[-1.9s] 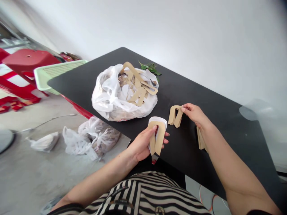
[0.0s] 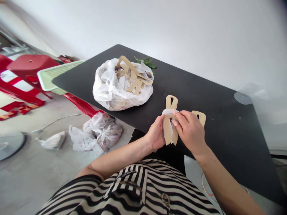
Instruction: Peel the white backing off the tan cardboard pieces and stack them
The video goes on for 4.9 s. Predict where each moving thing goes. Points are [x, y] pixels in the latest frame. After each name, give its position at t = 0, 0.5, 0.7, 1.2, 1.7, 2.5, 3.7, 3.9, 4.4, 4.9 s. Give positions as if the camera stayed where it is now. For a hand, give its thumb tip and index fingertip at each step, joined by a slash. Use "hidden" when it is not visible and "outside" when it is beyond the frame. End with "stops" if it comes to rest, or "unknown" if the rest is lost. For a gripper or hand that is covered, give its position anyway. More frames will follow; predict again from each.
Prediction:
bunch of tan and white U-shaped cardboard pieces: [169, 123] [178, 122] [179, 124] [180, 123] [177, 123] [168, 123] [159, 121] [154, 118] [148, 113] [152, 115]
tan U-shaped cardboard piece: [170, 128] [181, 128] [182, 129] [207, 125] [200, 119] [196, 119] hidden hidden hidden hidden
tan U-shaped cardboard piece: hidden hidden hidden hidden hidden hidden [178, 120] [172, 115] [171, 103] [171, 102]
tan U-shaped cardboard piece: hidden hidden hidden hidden hidden hidden [162, 124] [157, 121] [151, 116] [155, 118]
left hand: [165, 116]/[175, 117] [174, 115]/[183, 118] [176, 115]/[185, 119] [177, 114]/[187, 118] [172, 112]/[184, 115] [166, 115]/[174, 117] [159, 113]/[161, 115] [152, 109]/[155, 112] [146, 105]/[149, 106] [150, 106]/[152, 108]
right hand: [176, 121]/[174, 112] [184, 122]/[183, 116] [186, 122]/[184, 117] [206, 118]/[206, 117] [203, 111]/[202, 108] [168, 120]/[169, 118] [182, 113]/[183, 110] [177, 107]/[178, 104] [174, 96]/[175, 95] [177, 110]/[177, 109]

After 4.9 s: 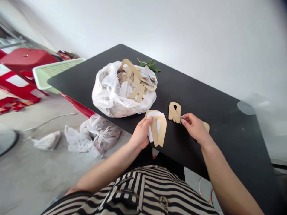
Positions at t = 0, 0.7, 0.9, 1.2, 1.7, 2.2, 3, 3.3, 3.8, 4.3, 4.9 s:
bunch of tan and white U-shaped cardboard pieces: [155, 125] [167, 131] [170, 134] [176, 135] [177, 133] [168, 130] [169, 129] [167, 130] [160, 129] stops
tan U-shaped cardboard piece: [159, 130] [172, 137] [179, 140] [193, 138] [205, 134] [208, 130] [208, 130] [208, 130] [208, 130] hidden hidden
tan U-shaped cardboard piece: hidden hidden hidden [177, 136] [181, 135] [184, 140] [182, 144] [183, 142] [174, 147] [205, 131] [202, 130]
left hand: [154, 116]/[156, 118] [167, 123]/[169, 124] [170, 125]/[173, 125] [175, 126]/[178, 126] [177, 127]/[179, 125] [167, 123]/[168, 121] [169, 123]/[168, 120] [168, 124]/[168, 121] [160, 124]/[161, 120] [160, 123]/[162, 119] [162, 122]/[164, 119]
right hand: [181, 119]/[181, 118] [179, 130]/[181, 126] [186, 133]/[187, 129] [199, 133]/[199, 128] [207, 129]/[206, 124] [191, 134]/[191, 130] [186, 134]/[185, 132] [186, 132]/[184, 129] [171, 159]/[168, 156] [213, 129]/[213, 130] [199, 137]/[199, 132]

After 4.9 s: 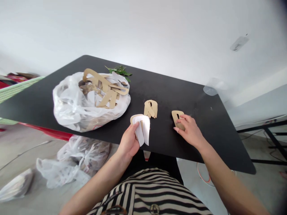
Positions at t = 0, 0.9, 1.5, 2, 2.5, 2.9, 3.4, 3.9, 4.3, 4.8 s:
bunch of tan and white U-shaped cardboard pieces: [141, 128] [146, 130] [150, 129] [146, 135] [143, 131] [144, 131] [147, 132] [146, 131] [146, 131] [147, 129]
tan U-shaped cardboard piece: [179, 119] [184, 111] stops
stack of tan U-shaped cardboard pieces: [178, 120] [183, 112] stops
left hand: [139, 123]/[141, 119] [141, 124]/[147, 123] [147, 125]/[148, 121] [140, 125]/[146, 125] [143, 124]/[145, 123] [144, 123]/[146, 122] [148, 128]/[149, 124] [149, 129]/[150, 125] [150, 131]/[150, 126] [150, 132]/[149, 126]
right hand: [177, 127]/[177, 122] [186, 110]/[186, 105] [159, 126]/[160, 120] [152, 126]/[153, 121] [146, 136]/[148, 129] [152, 130]/[152, 130] [150, 133]/[151, 130] [151, 132]/[151, 130] stops

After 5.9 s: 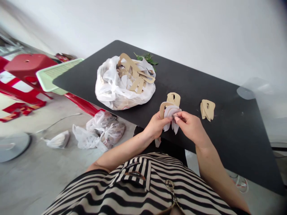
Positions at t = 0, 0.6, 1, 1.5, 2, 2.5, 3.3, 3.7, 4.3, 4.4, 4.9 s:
bunch of tan and white U-shaped cardboard pieces: [170, 116] [168, 116] [159, 112] [154, 110] [155, 110] [155, 110] [155, 112] [156, 113] [152, 113] [148, 113] [144, 111]
tan U-shaped cardboard piece: hidden hidden hidden hidden hidden hidden hidden [166, 117] [178, 116] [179, 113] [175, 98]
left hand: [174, 117]/[172, 113] [170, 114]/[167, 110] [160, 107]/[159, 105] [159, 108]/[157, 105] [161, 108]/[158, 105] [163, 112]/[159, 106] [162, 113]/[159, 108] [164, 115]/[159, 108] [160, 117]/[156, 108] [157, 116]/[153, 108] [152, 112]/[149, 107]
right hand: [176, 118]/[173, 117] [181, 115]/[182, 111] [185, 108]/[187, 107] [168, 106]/[168, 103] [164, 110]/[163, 109] [162, 115]/[163, 113] [165, 116]/[165, 115] [167, 116]/[167, 115] [183, 108]/[183, 108] [185, 104]/[184, 104] [180, 91]/[178, 90]

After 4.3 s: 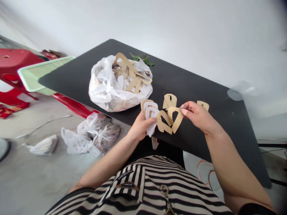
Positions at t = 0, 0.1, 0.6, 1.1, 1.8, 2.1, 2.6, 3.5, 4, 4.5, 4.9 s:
bunch of tan and white U-shaped cardboard pieces: [150, 115] [146, 116] [142, 113] [143, 114] [152, 114] [161, 114] [167, 116] [155, 121] [160, 121] [158, 124] [152, 118]
tan U-shaped cardboard piece: [175, 118] [176, 115] [172, 100] [169, 102] [169, 102] [169, 102] [169, 102] [169, 102] [169, 102] [169, 102] hidden
tan U-shaped cardboard piece: [163, 122] [162, 124] [159, 121] [159, 121] [170, 126] [203, 110] stops
tan U-shaped cardboard piece: hidden hidden hidden hidden hidden hidden hidden [161, 121] [171, 125] [181, 121] [172, 103]
tan U-shaped cardboard piece: hidden hidden hidden hidden hidden hidden hidden hidden [162, 126] [159, 131] [153, 125]
tan U-shaped cardboard piece: hidden hidden hidden hidden hidden hidden hidden hidden hidden [161, 118] [155, 113]
left hand: [158, 119]/[154, 110] [155, 118]/[151, 110] [150, 114]/[147, 109] [151, 116]/[147, 110] [160, 116]/[157, 110] [169, 115]/[165, 111] [175, 116]/[170, 112] [156, 114]/[158, 115] [169, 119]/[166, 114] [163, 121]/[160, 119] [156, 115]/[156, 114]
right hand: [181, 110]/[180, 110] [182, 106]/[181, 106] [176, 93]/[175, 92] [181, 97]/[179, 95] [172, 112]/[172, 113] [208, 101]/[209, 103] [208, 102]/[210, 99] [169, 114]/[169, 112] [169, 114]/[170, 108] [189, 112]/[190, 107] [173, 93]/[174, 92]

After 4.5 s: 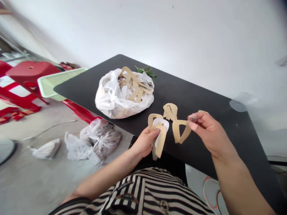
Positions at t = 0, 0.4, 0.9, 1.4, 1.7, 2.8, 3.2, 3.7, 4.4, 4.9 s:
bunch of tan and white U-shaped cardboard pieces: [158, 133] [153, 126] [165, 116] [166, 110] [168, 108] [166, 125] [166, 130] [168, 127] [171, 123] [164, 130]
tan U-shaped cardboard piece: [181, 130] [173, 112] [171, 112] [171, 108] stops
tan U-shaped cardboard piece: [159, 140] [153, 134] hidden hidden hidden [168, 130] [170, 137] [203, 136] [205, 116] [205, 116]
tan U-shaped cardboard piece: [161, 127] [155, 121] hidden hidden hidden [169, 121] [168, 126] [170, 131] [177, 131] [176, 133]
left hand: [163, 129]/[161, 127] [156, 123]/[156, 122] [162, 118]/[164, 121] [165, 111]/[168, 114] [166, 109]/[170, 110] [166, 118]/[174, 120] [164, 122]/[174, 124] [168, 122]/[175, 126] [172, 121]/[177, 125] [166, 128]/[176, 132]
right hand: [188, 121]/[190, 117] [174, 102]/[175, 101] [179, 106]/[179, 105] [178, 105]/[177, 104] [178, 106]/[177, 105] [181, 119]/[178, 116] [173, 126]/[174, 123] [208, 123]/[208, 123] [196, 118]/[194, 116] [183, 125]/[182, 123]

